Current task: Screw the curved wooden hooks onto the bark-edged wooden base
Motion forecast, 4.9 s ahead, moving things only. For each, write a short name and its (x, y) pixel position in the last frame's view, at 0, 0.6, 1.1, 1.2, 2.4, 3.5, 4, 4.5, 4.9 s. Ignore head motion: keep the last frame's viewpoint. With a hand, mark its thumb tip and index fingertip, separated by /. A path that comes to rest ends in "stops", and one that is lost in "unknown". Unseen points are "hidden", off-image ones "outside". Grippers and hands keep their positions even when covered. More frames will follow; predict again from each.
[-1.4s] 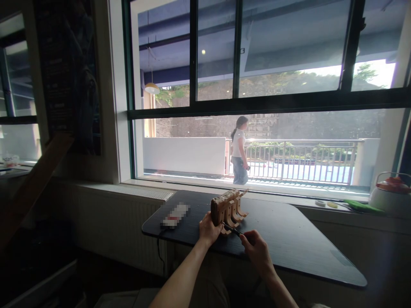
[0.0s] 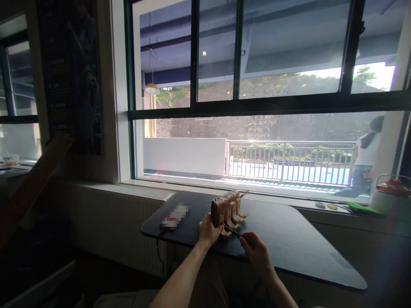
dark-handled screwdriver: (238, 234) (238, 234) (237, 234) (239, 235) (233, 231) (234, 229) (233, 230) (234, 230) (230, 231)
right hand: (241, 238)/(241, 238) (241, 237)/(241, 236) (241, 237)/(241, 237) (241, 238)/(240, 236) (237, 233)/(235, 234) (231, 229)/(231, 230) (231, 230)/(230, 233) (233, 234)/(231, 227) (233, 233)/(230, 233)

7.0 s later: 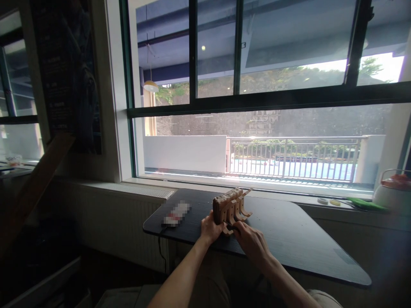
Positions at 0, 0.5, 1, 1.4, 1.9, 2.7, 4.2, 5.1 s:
bark-edged wooden rack with curved hooks: (230, 209) (231, 209) (230, 209) (230, 209) (230, 209) (230, 209) (232, 203) (230, 196)
dark-handled screwdriver: (234, 229) (234, 229) (236, 228) (236, 229) (237, 228) (234, 229) (237, 219) (234, 205)
left hand: (223, 223)/(217, 215) (223, 223)/(218, 214) (224, 223)/(218, 214) (224, 224)/(218, 214) (224, 223)/(217, 215) (224, 223)/(218, 215) (227, 216)/(220, 207) unknown
right hand: (238, 230)/(235, 228) (240, 234)/(235, 228) (237, 227)/(236, 228) (240, 232)/(238, 227) (237, 228)/(235, 227) (239, 230)/(235, 228) (237, 218)/(236, 218) (235, 205)/(232, 202)

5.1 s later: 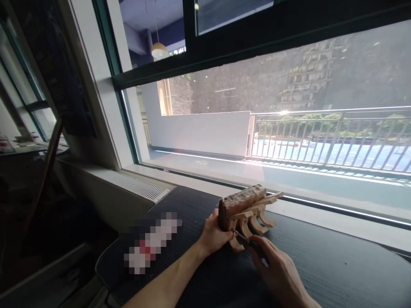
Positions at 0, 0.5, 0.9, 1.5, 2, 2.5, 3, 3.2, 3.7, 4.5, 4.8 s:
bark-edged wooden rack with curved hooks: (247, 224) (246, 214) stops
right hand: (255, 249)/(249, 239) (258, 254)/(245, 240) (251, 253)/(244, 243) (258, 257)/(243, 242) (254, 250)/(243, 238) (247, 247)/(240, 241) (251, 253)/(239, 237) (246, 247)/(239, 238) (260, 257)/(247, 240) (258, 253)/(252, 245) (262, 259)/(248, 244)

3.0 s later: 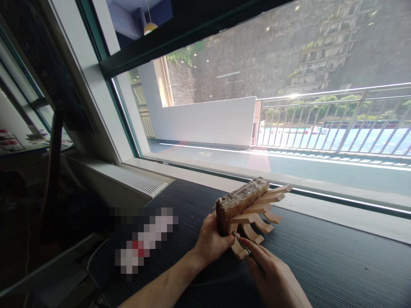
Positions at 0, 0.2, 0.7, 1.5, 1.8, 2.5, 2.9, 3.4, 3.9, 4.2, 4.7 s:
dark-handled screwdriver: (252, 256) (254, 253) (259, 256) (261, 252) (250, 252) (258, 256) (263, 254) (257, 261) (251, 257) (257, 261) (256, 260)
right hand: (251, 257)/(238, 237) (244, 251)/(238, 238) (262, 262)/(247, 241) (259, 258)/(252, 247) (264, 267)/(247, 248) (262, 262)/(250, 247) (258, 256)/(252, 245) (257, 264)/(247, 249) (264, 265)/(247, 247) (257, 264)/(248, 250) (259, 263)/(249, 249)

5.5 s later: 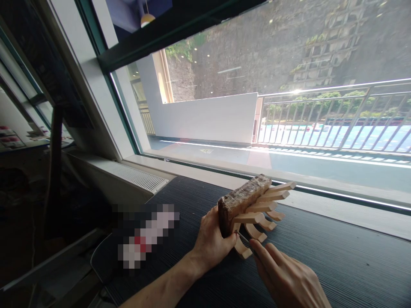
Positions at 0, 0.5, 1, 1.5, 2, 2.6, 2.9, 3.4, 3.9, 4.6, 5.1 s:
dark-handled screwdriver: (254, 252) (255, 254) (250, 250) (247, 250) (253, 250) (260, 257) (265, 247) (259, 256) (258, 260) (258, 255) (262, 257)
right hand: (266, 260)/(250, 243) (251, 252)/(245, 246) (262, 262)/(243, 241) (260, 263)/(242, 239) (249, 250)/(240, 237) (262, 268)/(253, 231) (276, 260)/(256, 238) (260, 260)/(254, 259) (257, 262)/(246, 247) (264, 263)/(253, 252) (258, 260)/(254, 246)

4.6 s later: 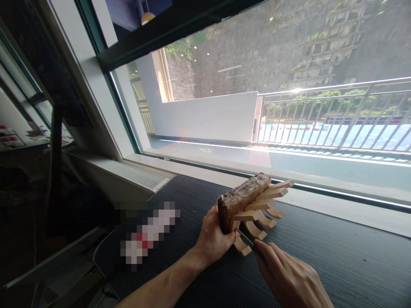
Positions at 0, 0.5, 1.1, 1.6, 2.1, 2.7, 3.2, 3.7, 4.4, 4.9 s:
right hand: (264, 258)/(253, 248) (258, 256)/(254, 243) (260, 257)/(255, 251) (262, 259)/(256, 256) (258, 251)/(257, 251) (262, 259)/(254, 253) (262, 257)/(254, 247) (254, 254)/(250, 247) (263, 258)/(252, 255) (257, 248)/(255, 251)

